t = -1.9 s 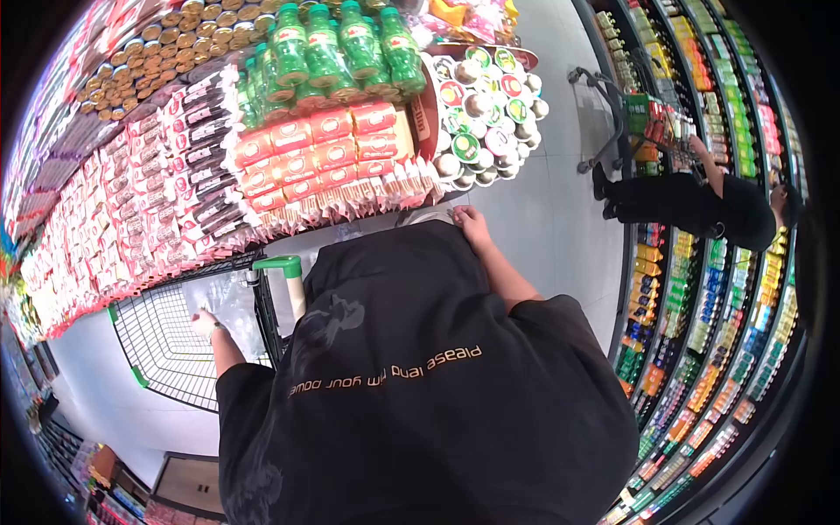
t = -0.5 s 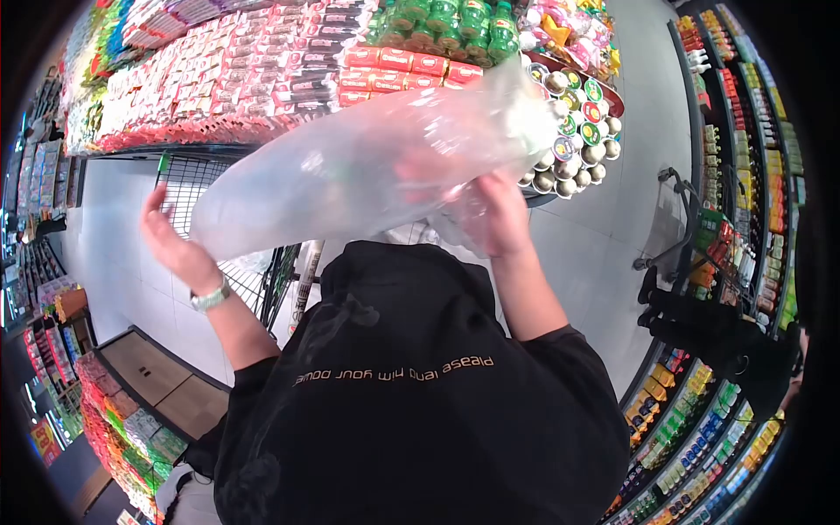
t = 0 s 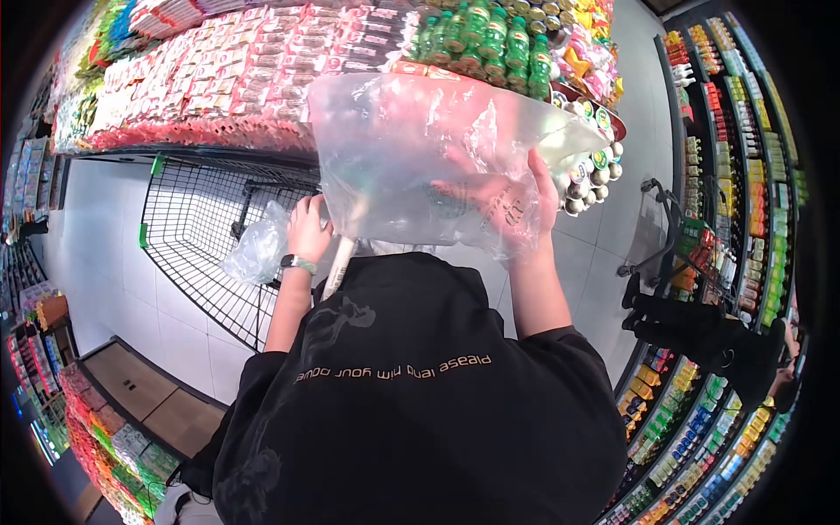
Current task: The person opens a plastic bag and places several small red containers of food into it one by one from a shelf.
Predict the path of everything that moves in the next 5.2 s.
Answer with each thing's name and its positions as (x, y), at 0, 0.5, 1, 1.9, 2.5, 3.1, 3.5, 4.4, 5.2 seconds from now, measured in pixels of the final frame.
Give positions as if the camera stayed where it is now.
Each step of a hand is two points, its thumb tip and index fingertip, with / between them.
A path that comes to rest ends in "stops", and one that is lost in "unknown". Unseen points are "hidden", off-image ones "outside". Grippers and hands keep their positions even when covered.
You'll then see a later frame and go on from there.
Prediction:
clear plastic bag: (433, 160) (379, 167) (329, 185) (288, 200) (281, 171) (323, 86) (318, 42) (315, 27) (309, 34)
left hand: (324, 222)/(320, 198) (289, 200)/(291, 191) (246, 151)/(248, 141) (200, 160)/(205, 143) (188, 154)/(186, 147) (187, 87)/(193, 76) (176, 49)/(178, 41) (201, 101)/(211, 88) (185, 117)/(190, 106)
right hand: (535, 148)/(485, 125) (522, 175)/(462, 138) (480, 186)/(417, 164) (452, 213)/(418, 227) (476, 183)/(424, 184) (476, 83)/(443, 66) (478, 18)/outside outside outside

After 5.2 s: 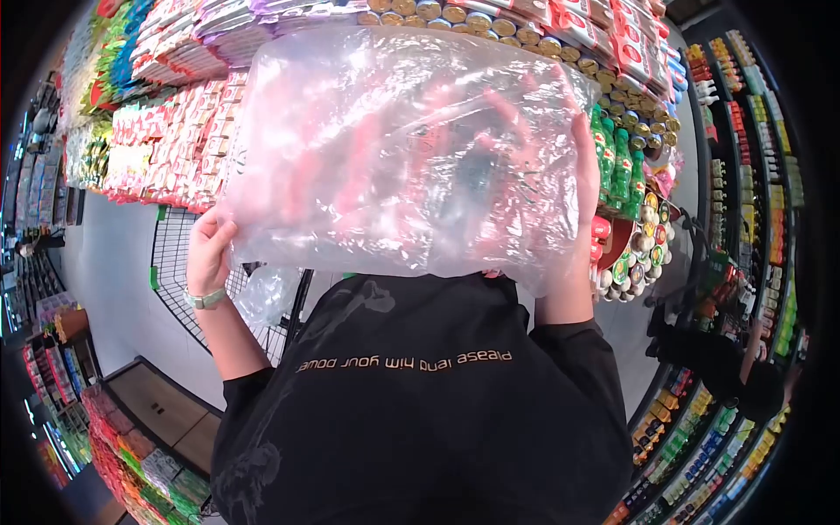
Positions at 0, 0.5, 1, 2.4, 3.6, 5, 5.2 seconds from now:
clear plastic bag: (407, 155) (381, 170) (372, 158) (403, 165) (429, 146) (416, 156) (416, 152)
small red container: hidden hidden hidden hidden hidden (537, 223) (490, 204)
left hand: (233, 224)/(235, 206) (203, 199)/(198, 180) (198, 202)/(201, 181) (421, 203)/(417, 206) (432, 205)/(449, 202) (456, 219)/(482, 188) (443, 218)/(472, 182)
right hand: (592, 119)/(548, 70) (569, 181)/(555, 129) (546, 174)/(532, 128) (478, 283)/(483, 279) (595, 276)/(590, 268) (541, 233)/(553, 226) (492, 202)/(492, 184)

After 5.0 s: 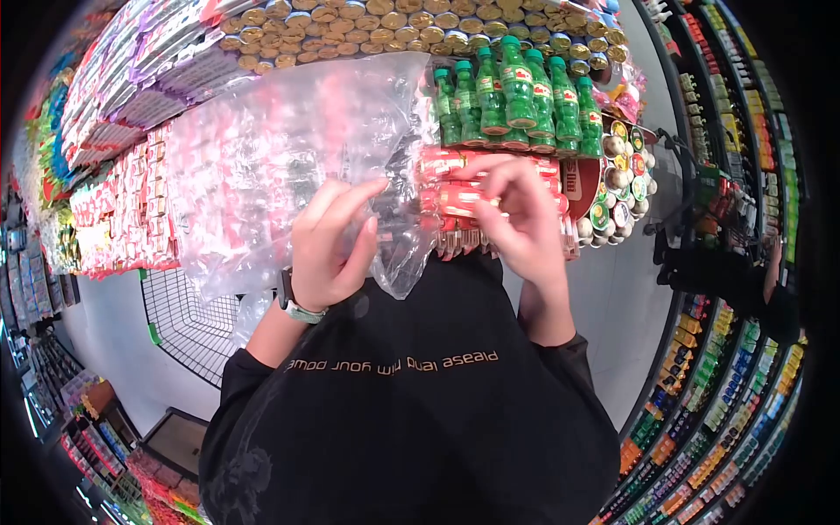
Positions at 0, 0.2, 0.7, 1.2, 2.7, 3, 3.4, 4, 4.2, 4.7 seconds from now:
small red container: (459, 199) (399, 193) (356, 171) (248, 118) (237, 108) stops
small red container: hidden hidden hidden hidden (552, 201) (549, 197) (444, 187) (302, 133) (258, 109) (258, 105)
left hand: (370, 219)/(381, 180) (351, 225)/(360, 181) (353, 241)/(361, 190) (386, 245)/(427, 218) (378, 226)/(384, 173) (378, 230)/(382, 177) (368, 235)/(374, 198) (375, 240)/(383, 217) (374, 238)/(383, 212) (373, 235)/(384, 207)
right hand: (472, 207)/(486, 196) (406, 188)/(401, 168) (363, 180)/(341, 148) (251, 133)/(247, 105) (551, 217)/(557, 188) (553, 213)/(562, 190) (475, 201)/(460, 171) (296, 129)/(291, 119) (258, 117)/(258, 112) (260, 111)/(268, 97)

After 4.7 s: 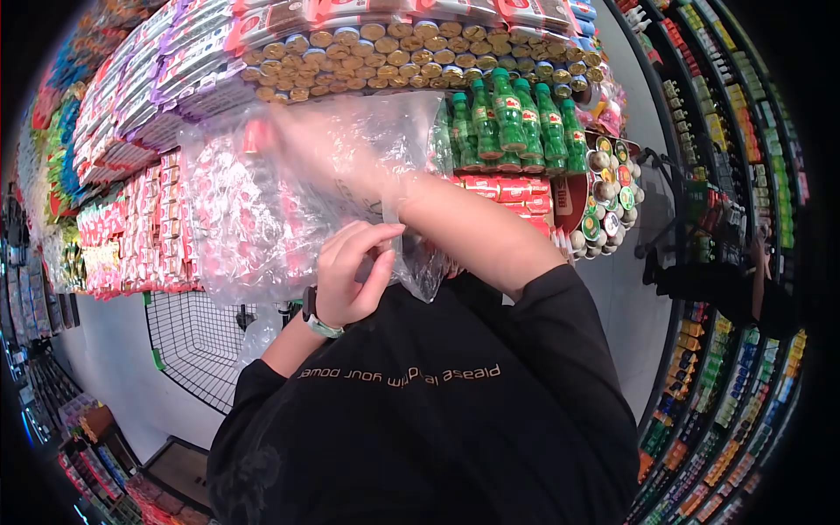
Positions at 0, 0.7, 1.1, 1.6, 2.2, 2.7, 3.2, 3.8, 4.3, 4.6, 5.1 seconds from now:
small red container: hidden (515, 215) (515, 217) (479, 207) (348, 133) (334, 117) stops
small red container: hidden hidden hidden hidden hidden hidden (480, 217) (482, 217) (424, 206) (364, 179) (294, 168)
left hand: (386, 252)/(397, 226) (388, 243)/(404, 224) (398, 259)/(406, 224) (377, 249)/(388, 219) (399, 252)/(416, 235) (394, 247)/(409, 227) (389, 246)/(399, 227) (386, 245)/(399, 226) (383, 247)/(390, 226) (371, 247)/(375, 228) (368, 256)/(374, 238)
right hand: (278, 139)/(285, 127) (523, 216)/(530, 198) (522, 233)/(523, 206) (482, 220)/(494, 192) (360, 166)/(366, 164) (432, 187)/(433, 183) (502, 227)/(507, 211) (501, 232)/(500, 213) (442, 209)/(440, 194) (385, 186)/(381, 177) (329, 177)/(314, 155)

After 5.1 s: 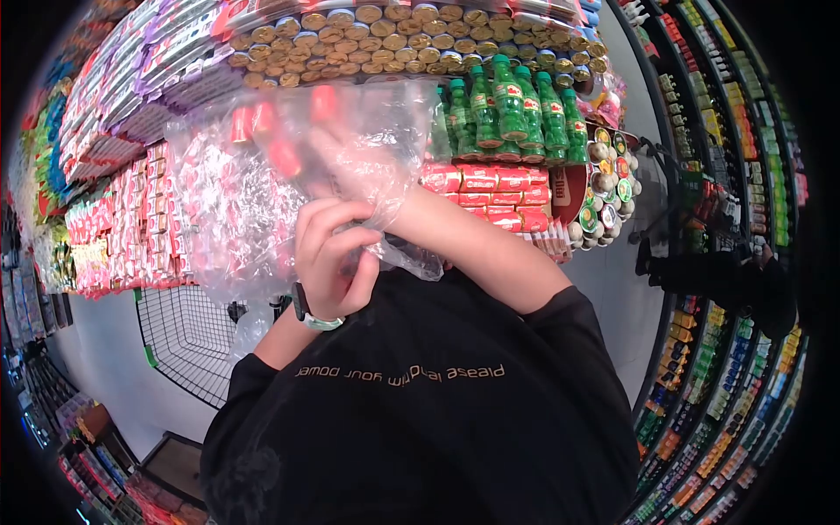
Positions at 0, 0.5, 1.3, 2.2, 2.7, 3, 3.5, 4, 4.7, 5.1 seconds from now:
small red container: (283, 157) (284, 139) (295, 111) stops
small red container: hidden hidden hidden (446, 207) (448, 209) (453, 198) (372, 129) (353, 100) stops
left hand: (362, 249)/(369, 231) (370, 245)/(375, 230) (345, 240)/(351, 228) (376, 247)/(366, 213) (383, 251)/(382, 223) (378, 248)/(387, 238) (370, 247)/(378, 233) (381, 247)/(396, 232) (380, 240)/(392, 227) (388, 242)/(401, 229)
right hand: (320, 166)/(305, 143) (304, 153)/(288, 114) (391, 184)/(376, 157) (466, 230)/(465, 206) (464, 228)/(464, 205) (467, 213)/(474, 188) (388, 151)/(377, 128) (338, 115)/(347, 107) (528, 189)/(529, 174) (522, 196)/(524, 168)

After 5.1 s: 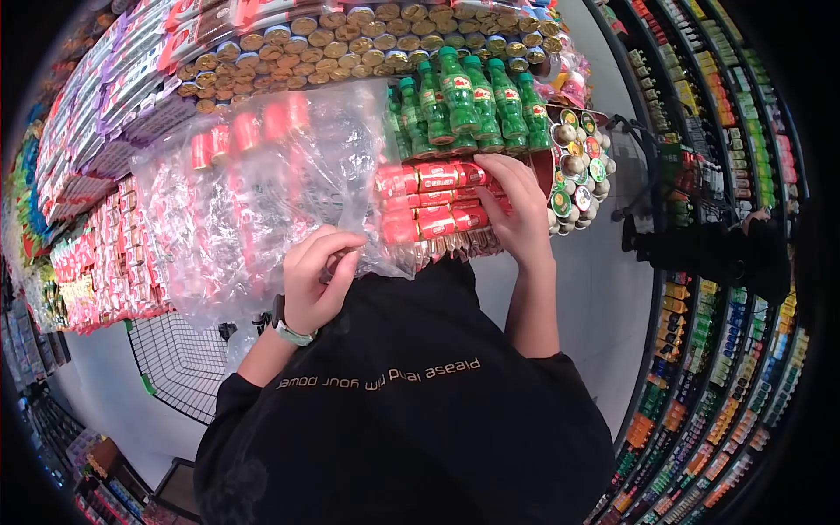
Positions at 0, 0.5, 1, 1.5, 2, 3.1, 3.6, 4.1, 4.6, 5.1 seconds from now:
small red container: (478, 173) (477, 170) (371, 195) (337, 194) hidden (211, 187) stops
small red container: (438, 177) (438, 177) (438, 177) (438, 177) (438, 177) (438, 177) (438, 177) (435, 177) (428, 190) (300, 184)
left hand: (348, 252)/(358, 238) (348, 254)/(359, 238) (339, 259)/(343, 240) (342, 260)/(338, 246) (355, 278)/(354, 270) (357, 281)/(362, 271) (352, 271)/(354, 261) (355, 269)/(360, 257) (354, 273)/(359, 263) (352, 280)/(356, 271)
right hand: (484, 189)/(482, 160) (488, 190)/(487, 166) (361, 207)/(347, 168) (346, 209)/(316, 149) (333, 210)/(315, 191) (256, 209)/(224, 189) (456, 178)/(453, 161) (448, 190)/(446, 158) (432, 204)/(439, 177) (346, 216)/(308, 202)

